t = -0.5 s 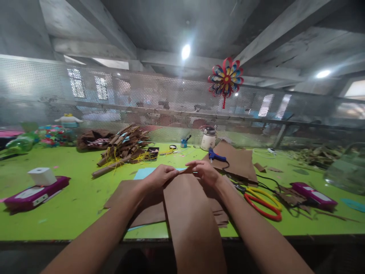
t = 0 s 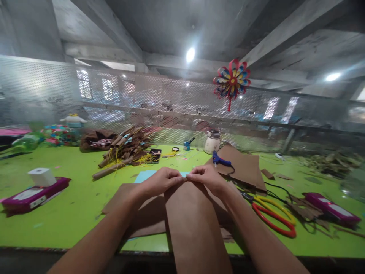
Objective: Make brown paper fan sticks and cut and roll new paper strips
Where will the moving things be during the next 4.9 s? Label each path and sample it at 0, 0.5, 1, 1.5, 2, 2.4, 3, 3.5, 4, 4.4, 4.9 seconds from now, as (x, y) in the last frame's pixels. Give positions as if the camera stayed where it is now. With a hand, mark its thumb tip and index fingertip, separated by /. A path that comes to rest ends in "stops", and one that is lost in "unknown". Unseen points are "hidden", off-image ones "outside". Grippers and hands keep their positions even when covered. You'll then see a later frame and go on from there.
long brown paper strip: (194, 225) (196, 230) (195, 230) (196, 233) (196, 234) (197, 234) (199, 233) (200, 234) (204, 229) (208, 228) (176, 223)
left hand: (186, 179)/(179, 188) (187, 184)/(182, 191) (188, 183)/(180, 191) (188, 184)/(179, 192) (189, 185)/(179, 192) (187, 182)/(179, 189) (191, 184)/(180, 191) (188, 183)/(179, 190) (185, 180)/(178, 186) (185, 177)/(179, 182) (176, 169)/(176, 170)
right hand: (187, 177)/(191, 180) (188, 181)/(190, 183) (190, 179)/(194, 183) (191, 179)/(199, 185) (192, 178)/(201, 185) (189, 181)/(190, 181) (190, 180)/(197, 183) (193, 177)/(198, 180) (201, 171)/(203, 175) (200, 168)/(202, 172) (196, 168)/(198, 172)

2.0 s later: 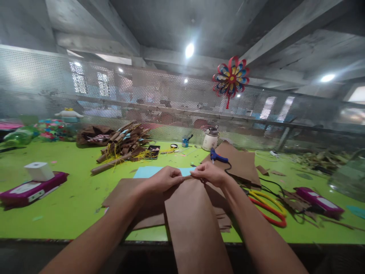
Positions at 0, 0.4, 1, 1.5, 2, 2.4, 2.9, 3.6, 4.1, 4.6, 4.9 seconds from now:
long brown paper strip: (194, 225) (195, 224) (197, 224) (198, 225) (201, 220) (205, 220) (174, 215) (175, 219) (170, 223) (174, 223) (175, 225)
left hand: (188, 179)/(178, 186) (186, 177)/(178, 184) (189, 179)/(178, 185) (187, 177)/(178, 184) (184, 175)/(177, 180) (184, 172)/(178, 177) (175, 164)/(175, 166) (177, 165)/(179, 164) (181, 169)/(183, 169) (178, 171)/(182, 175) (183, 172)/(170, 181)
right hand: (190, 173)/(200, 180) (188, 176)/(189, 176) (189, 175)/(195, 177) (192, 172)/(196, 175) (199, 166)/(201, 170) (199, 163)/(201, 167) (194, 163)/(196, 167) (193, 167)/(194, 171) (188, 169)/(196, 181) (187, 174)/(188, 179) (186, 175)/(187, 179)

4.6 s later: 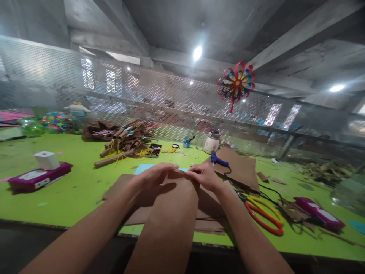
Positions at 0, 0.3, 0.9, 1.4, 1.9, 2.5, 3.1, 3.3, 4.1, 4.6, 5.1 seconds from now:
long brown paper strip: (170, 221) (171, 223) (175, 224) (178, 226) (180, 227) (185, 229) (185, 232) (188, 233) (191, 234) (192, 232) (188, 227)
left hand: (178, 170)/(181, 174) (183, 172)/(170, 179) (185, 174)/(178, 181) (180, 175)/(171, 182) (182, 179)/(176, 184) (183, 180)/(171, 186) (184, 183)/(173, 189) (183, 185)/(174, 189) (184, 183)/(172, 188) (184, 182)/(175, 187) (180, 171)/(174, 177)
right hand: (186, 174)/(187, 179) (185, 175)/(186, 179) (186, 174)/(185, 179) (185, 177)/(188, 182) (183, 179)/(191, 185) (183, 180)/(188, 188) (184, 182)/(190, 188) (187, 182)/(190, 186) (188, 181)/(190, 186) (191, 181)/(197, 186) (198, 163)/(192, 165)

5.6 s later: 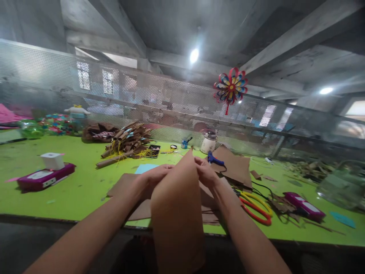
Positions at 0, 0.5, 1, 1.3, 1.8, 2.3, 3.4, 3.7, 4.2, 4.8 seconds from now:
long brown paper strip: (178, 213) (191, 228) (179, 237) (176, 239) (176, 244) (173, 248) (173, 234) (174, 232) (179, 228) (179, 230)
left hand: (181, 174)/(184, 173) (178, 176)/(175, 177) (168, 184)/(169, 182) (168, 185)/(169, 184) (169, 184)/(169, 185) (168, 182)/(167, 185) (176, 181)/(166, 186) (177, 181)/(172, 186) (178, 180)/(177, 184) (179, 180)/(176, 184)
right hand: (188, 164)/(186, 165) (178, 181)/(184, 182) (187, 183)/(186, 183) (185, 185)/(184, 186) (182, 186)/(183, 186) (186, 185)/(186, 188) (186, 183)/(186, 187) (186, 183)/(184, 180) (184, 180)/(184, 184) (184, 181)/(183, 183)

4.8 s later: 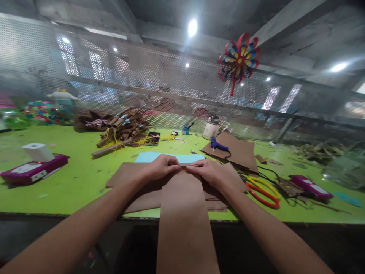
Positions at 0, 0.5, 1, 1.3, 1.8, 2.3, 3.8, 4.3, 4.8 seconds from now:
long brown paper strip: (184, 218) (189, 219) (184, 217) (186, 217) (184, 217) (184, 217) (179, 99) (207, 225) (221, 216)
left hand: (181, 168)/(178, 172) (183, 168)/(176, 172) (179, 170)/(174, 173) (176, 171)/(172, 172) (175, 170)/(170, 171) (171, 171)/(170, 170) (174, 170)/(178, 173) (179, 168)/(174, 174) (179, 172)/(177, 174)
right hand: (187, 169)/(186, 171) (186, 167)/(193, 176) (192, 169)/(200, 175) (194, 165)/(198, 173) (189, 169)/(196, 174) (192, 168)/(199, 174) (175, 156)/(180, 157) (182, 172)/(184, 172) (185, 175)/(184, 175)

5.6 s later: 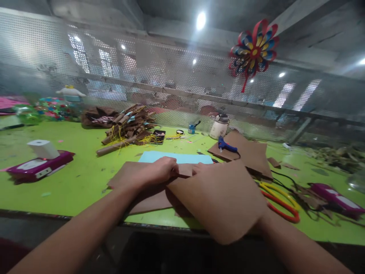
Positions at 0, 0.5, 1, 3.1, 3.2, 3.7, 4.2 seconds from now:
long brown paper strip: (217, 198) (228, 228) (221, 212) (186, 243) (183, 245) (184, 252) hidden
left hand: (175, 176)/(176, 180) (173, 173)/(175, 175) (176, 167)/(170, 175) (232, 208)/(220, 193) (248, 235)/(230, 199) (243, 223)/(237, 199) unknown

